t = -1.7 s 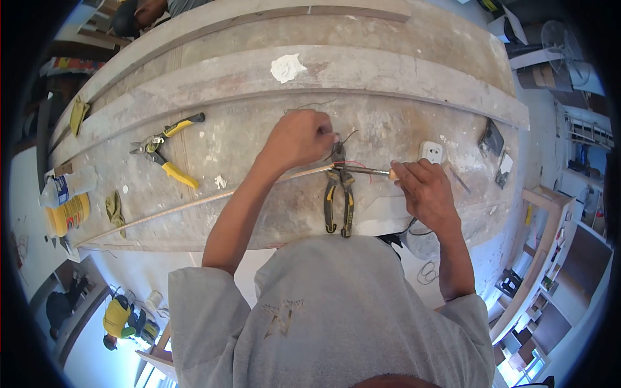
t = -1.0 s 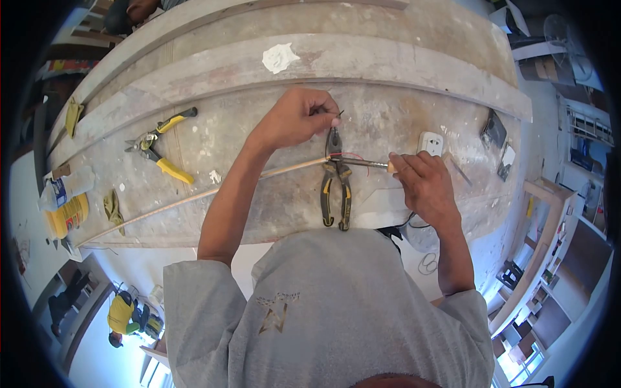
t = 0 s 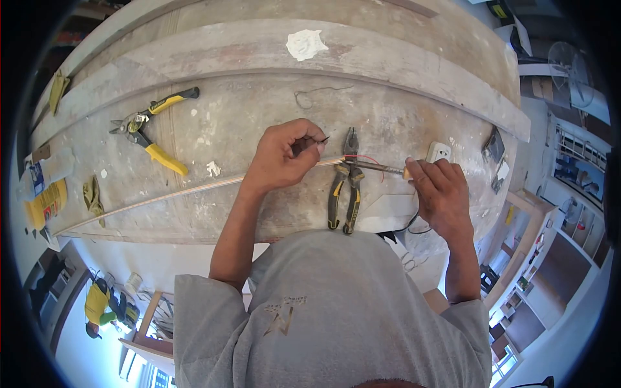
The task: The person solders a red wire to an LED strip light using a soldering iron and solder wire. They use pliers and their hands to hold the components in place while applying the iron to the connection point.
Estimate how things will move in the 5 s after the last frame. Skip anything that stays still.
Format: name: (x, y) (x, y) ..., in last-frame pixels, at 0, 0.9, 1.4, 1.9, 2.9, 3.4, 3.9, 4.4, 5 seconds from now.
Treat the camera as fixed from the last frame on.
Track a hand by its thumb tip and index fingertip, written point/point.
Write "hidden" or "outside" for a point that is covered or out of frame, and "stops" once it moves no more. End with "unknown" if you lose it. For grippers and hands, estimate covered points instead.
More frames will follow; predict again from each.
soldering iron with wooden handle: (400, 172) (396, 164) (403, 166) (397, 166) (403, 189) (398, 201) (398, 202) (394, 192) (393, 192)
short black wire: (315, 144) (321, 148) (322, 148) (322, 147) (359, 121) (376, 131) (379, 145) (375, 149) (373, 152)
left hand: (316, 146)/(317, 144) (319, 150)/(323, 146) (320, 149)/(323, 147) (320, 150)/(323, 148) (363, 126)/(370, 119) (375, 134)/(380, 129) (380, 146)/(385, 142) (376, 150)/(381, 146) (376, 152)/(379, 149)
right hand: (419, 181)/(410, 157) (420, 177)/(407, 147) (425, 181)/(413, 149) (417, 180)/(406, 150) (409, 204)/(413, 181) (403, 211)/(408, 191) (399, 213)/(407, 195) (399, 202)/(404, 183) (398, 202)/(403, 183)

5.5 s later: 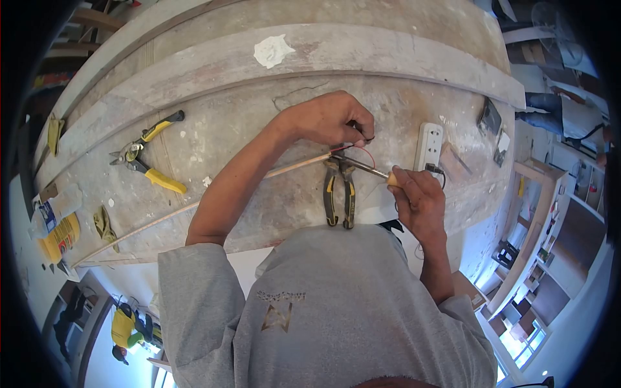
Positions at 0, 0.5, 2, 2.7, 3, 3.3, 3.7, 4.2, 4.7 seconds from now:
soldering iron with wooden handle: (386, 177) (387, 176) (416, 217) (395, 205) (392, 198) (392, 189) (390, 185) stops
short black wire: (357, 143) (356, 143) (307, 164) (362, 132) (365, 132) (366, 134) (364, 134) (363, 133) (358, 136)
left hand: (360, 143)/(364, 139) (358, 142)/(362, 137) (309, 152)/(306, 148) (367, 126)/(371, 124) (370, 128)/(376, 128) (370, 132)/(377, 132) (366, 130)/(374, 132) (366, 128)/(374, 130) (357, 132)/(365, 133)
right hand: (394, 186)/(395, 166) (396, 185)/(397, 163) (413, 231)/(425, 217) (394, 221)/(405, 208) (393, 212)/(404, 198) (396, 203)/(406, 189) (394, 200)/(403, 184) stops

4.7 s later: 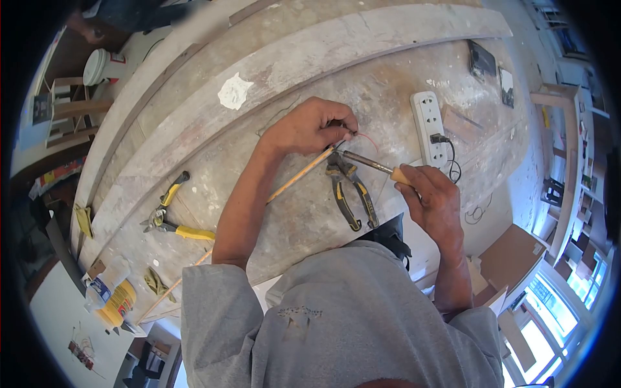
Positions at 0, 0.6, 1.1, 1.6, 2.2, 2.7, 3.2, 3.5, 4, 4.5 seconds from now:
soldering iron with wooden handle: (390, 172) (405, 155) (388, 138) (388, 143) stops
short black wire: (346, 137) (318, 99) (271, 213) (291, 270) (301, 258) hidden hidden hidden (329, 234) (334, 236)
left hand: (344, 133)/(352, 131) (323, 102)/(323, 92) (283, 212)/(269, 204) (300, 273)/(286, 262) (298, 256)/(289, 248) (314, 289)/(301, 287) (328, 243)/(332, 237) (316, 252)/(332, 247) (309, 235)/(322, 234) (319, 236)/(327, 236)
right hand: (402, 184)/(404, 165) (403, 172)/(411, 158) (389, 149)/(397, 137) (369, 269)/(387, 263) (372, 254)/(382, 265) (362, 231)/(369, 230) (349, 241)/(357, 235) (348, 249)/(364, 242) (353, 233)/(353, 229) (357, 235)/(359, 230)

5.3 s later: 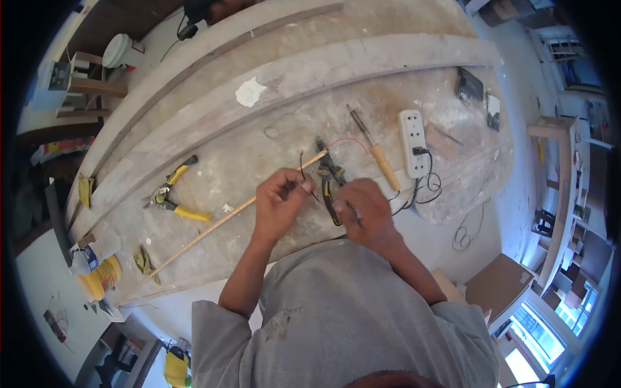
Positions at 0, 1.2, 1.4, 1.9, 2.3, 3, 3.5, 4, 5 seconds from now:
soldering iron with wooden handle: (374, 145) (374, 170) (373, 169) (374, 168) (375, 168) (368, 178) stops
short black wire: (305, 178) (304, 166) (303, 166) (303, 166) (303, 166) (296, 172) (295, 167) (320, 142) (324, 147)
left hand: (305, 181)/(303, 181) (299, 171)/(298, 165) (300, 171)/(299, 165) (300, 170)/(299, 164) (298, 170)/(297, 165) (292, 176)/(292, 172) (290, 170)/(290, 167) (315, 146)/(316, 143) (319, 149)/(322, 145)
right hand: (340, 200)/(344, 189) (389, 183)/(387, 164) (389, 181)/(387, 162) (388, 178)/(385, 161) (390, 179)/(387, 164) (381, 189)/(379, 174) (380, 186)/(379, 172) stops

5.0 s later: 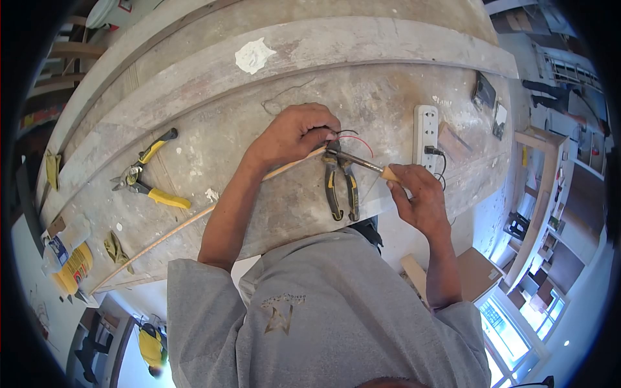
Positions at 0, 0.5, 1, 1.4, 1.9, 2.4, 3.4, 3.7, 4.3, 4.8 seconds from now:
soldering iron with wooden handle: (381, 171) (381, 170) (381, 170) (382, 170) (387, 171) (394, 179) (394, 187) (390, 184) (390, 173) (389, 172)
short black wire: (337, 133) (339, 134) (340, 133) (339, 132) (340, 132) (308, 149) (354, 133) (355, 133) (353, 125) (354, 126)
left hand: (330, 135)/(335, 131) (332, 135)/(337, 132) (332, 135)/(337, 131) (333, 134)/(337, 130) (333, 134)/(337, 130) (298, 157)/(301, 152) (343, 135)/(346, 130) (347, 137)/(349, 132) (343, 131)/(348, 125) (344, 130)/(347, 125)
right hand: (392, 182)/(392, 166) (393, 180)/(393, 164) (393, 180)/(393, 163) (392, 181)/(392, 164) (399, 184)/(399, 167) (405, 191)/(406, 175) (404, 200)/(405, 184) (401, 197)/(403, 181) (399, 187)/(402, 170) (399, 185)/(401, 168)

